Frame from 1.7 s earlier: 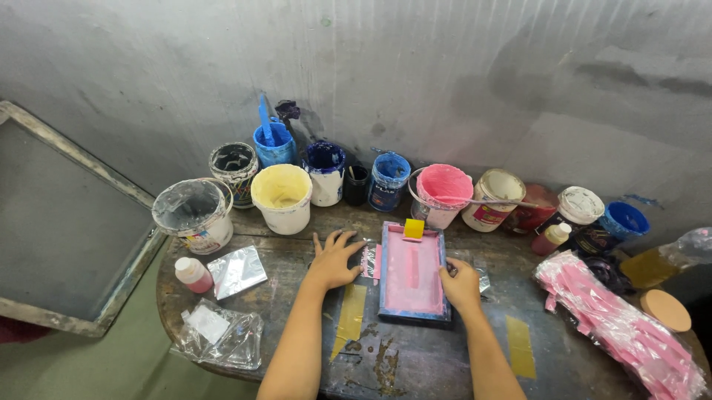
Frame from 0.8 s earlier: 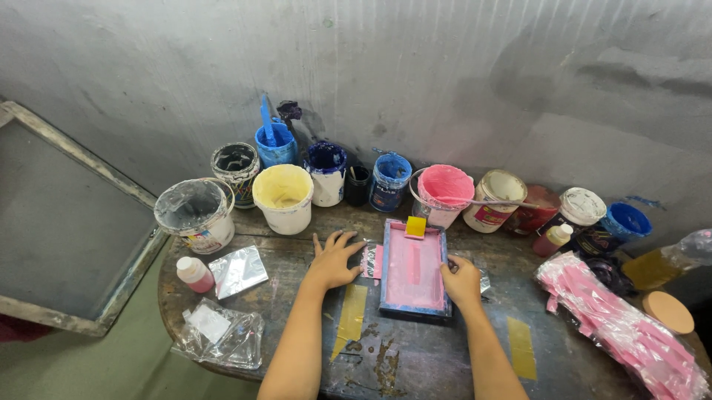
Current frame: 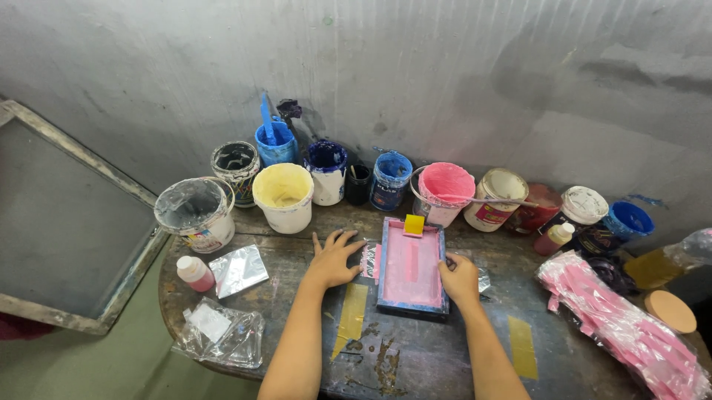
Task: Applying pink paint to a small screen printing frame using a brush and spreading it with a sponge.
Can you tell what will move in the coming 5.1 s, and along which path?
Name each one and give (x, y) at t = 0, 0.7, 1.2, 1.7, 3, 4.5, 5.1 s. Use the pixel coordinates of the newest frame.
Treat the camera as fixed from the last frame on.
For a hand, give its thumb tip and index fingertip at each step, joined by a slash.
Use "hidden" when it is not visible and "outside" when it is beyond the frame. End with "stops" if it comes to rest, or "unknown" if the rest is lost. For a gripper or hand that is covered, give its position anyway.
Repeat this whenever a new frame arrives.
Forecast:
left hand: (363, 268)/(364, 245) (362, 268)/(363, 245) (363, 268)/(363, 243) (358, 267)/(364, 248) (364, 268)/(365, 248) (385, 279)/(387, 249) (384, 279)/(383, 234)
right hand: (440, 262)/(444, 255) (441, 262)/(444, 254) (441, 263)/(445, 255) (446, 262)/(449, 252) (441, 265)/(444, 253) (476, 275)/(477, 262) (479, 277)/(481, 263)

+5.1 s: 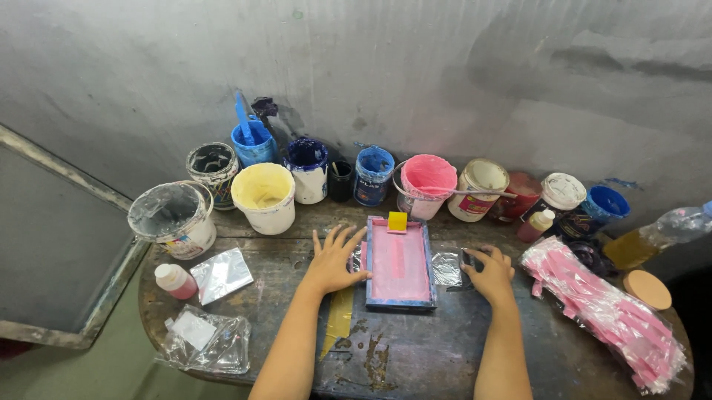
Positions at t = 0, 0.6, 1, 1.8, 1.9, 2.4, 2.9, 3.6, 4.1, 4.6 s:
small yellow sponge squeegee: (397, 221) (397, 221) (397, 221) (397, 245) (396, 256) (399, 261) (379, 228) (380, 276) (400, 256) (396, 244)
left hand: (371, 275)/(367, 230) (374, 276)/(370, 236) (375, 279)/(371, 239) (375, 284)/(371, 243) (375, 283)/(371, 242) (376, 284)/(371, 242) (373, 288)/(371, 241) (375, 290)/(370, 241) (374, 291)/(370, 243) (375, 285)/(369, 241)
right hand: (464, 267)/(466, 253) (456, 249)/(452, 238) (416, 233)/(405, 224) (404, 249)/(400, 248) (404, 261)/(401, 259) (409, 264)/(403, 265) (390, 232)/(380, 228) (392, 280)/(381, 277) (411, 259)/(400, 260) (407, 246)/(395, 245)

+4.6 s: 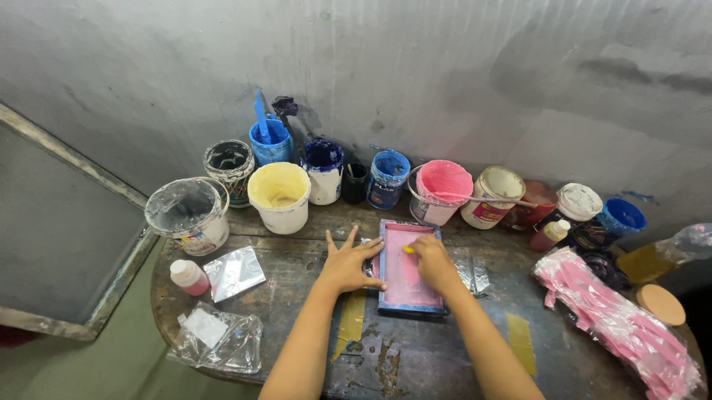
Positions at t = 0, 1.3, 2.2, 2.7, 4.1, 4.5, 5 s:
small yellow sponge squeegee: (409, 249) (425, 268) (399, 280) (403, 243) (413, 253) (412, 298) (409, 232)
left hand: (388, 289)/(383, 245) (389, 288)/(383, 244) (385, 276)/(386, 246) (382, 274)/(378, 232) (389, 312)/(384, 282) stops
right hand: (418, 251)/(407, 249) (437, 273)/(427, 270) (402, 288)/(400, 286) (411, 245)/(405, 244) (422, 254)/(412, 254) (427, 299)/(414, 297) (414, 234)/(403, 234)

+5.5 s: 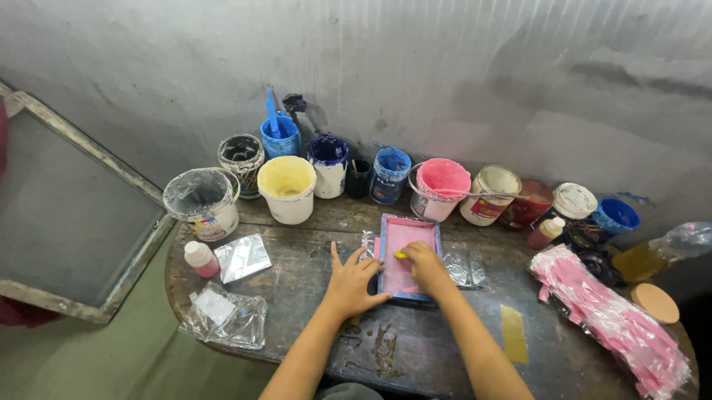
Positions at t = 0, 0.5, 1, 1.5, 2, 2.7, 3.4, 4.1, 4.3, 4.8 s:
small yellow sponge squeegee: (400, 254) (400, 280) (393, 224) (390, 280) (417, 246) (407, 265) (420, 225) (415, 247) (415, 268) (423, 248)
left hand: (390, 295)/(381, 271) (390, 295)/(380, 272) (387, 296)/(380, 265) (388, 296)/(380, 262) (387, 297)/(379, 275) (389, 295)/(377, 277) (387, 264)/(380, 260) (380, 236)/(386, 219) stops
right hand: (411, 257)/(398, 255) (409, 283)/(400, 284) (401, 228)/(391, 228) (402, 283)/(390, 283) (420, 251)/(415, 251) (413, 267)/(405, 267) (424, 228)/(419, 225) (424, 249)/(414, 248) (424, 271)/(414, 270) (431, 253)/(425, 252)

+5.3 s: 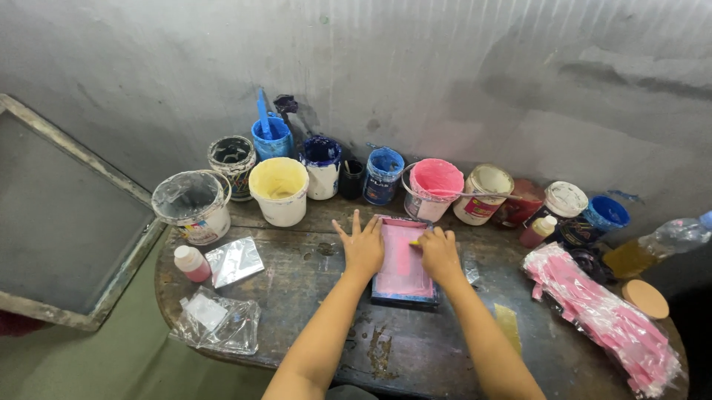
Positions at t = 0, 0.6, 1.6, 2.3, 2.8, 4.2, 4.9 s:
small yellow sponge squeegee: (415, 242) (408, 280) (402, 258) (419, 232) (408, 260) (401, 270) (391, 223)
left hand: (380, 236)/(380, 222) (378, 236)/(380, 219) (392, 305)/(381, 265) (392, 302)/(381, 265) (394, 302)/(380, 265) (392, 299)/(378, 264) (388, 303)/(377, 262)
right hand: (424, 246)/(419, 246) (410, 284)/(411, 290) (408, 263)/(405, 258) (422, 239)/(422, 236) (416, 267)/(409, 261) (410, 271)/(401, 272) (399, 225)/(390, 224)

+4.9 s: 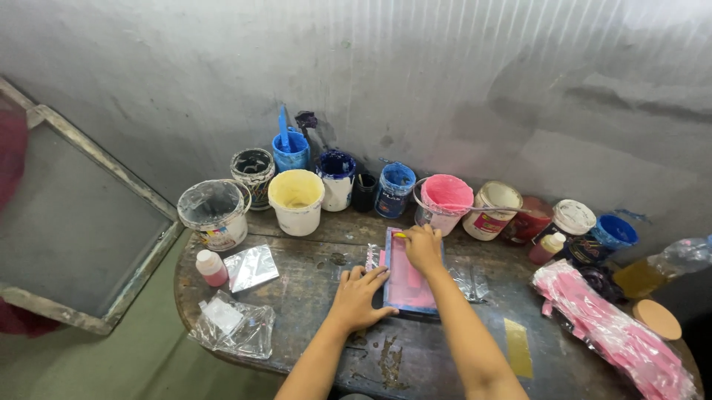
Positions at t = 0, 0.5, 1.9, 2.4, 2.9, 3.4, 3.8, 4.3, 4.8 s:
small yellow sponge squeegee: (400, 234) (396, 276) (410, 244) (407, 274) (420, 275) (424, 249) (426, 287) (410, 295) (418, 248)
left hand: (398, 312)/(388, 272) (397, 311)/(388, 273) (383, 259)/(389, 246) stops
right hand: (409, 237)/(399, 236) (404, 279)/(397, 278) (419, 247)/(409, 244) (417, 278)/(406, 272) (429, 280)/(416, 281) (432, 251)/(423, 249) (436, 291)/(426, 288) (419, 300)/(409, 302) (421, 252)/(417, 249)

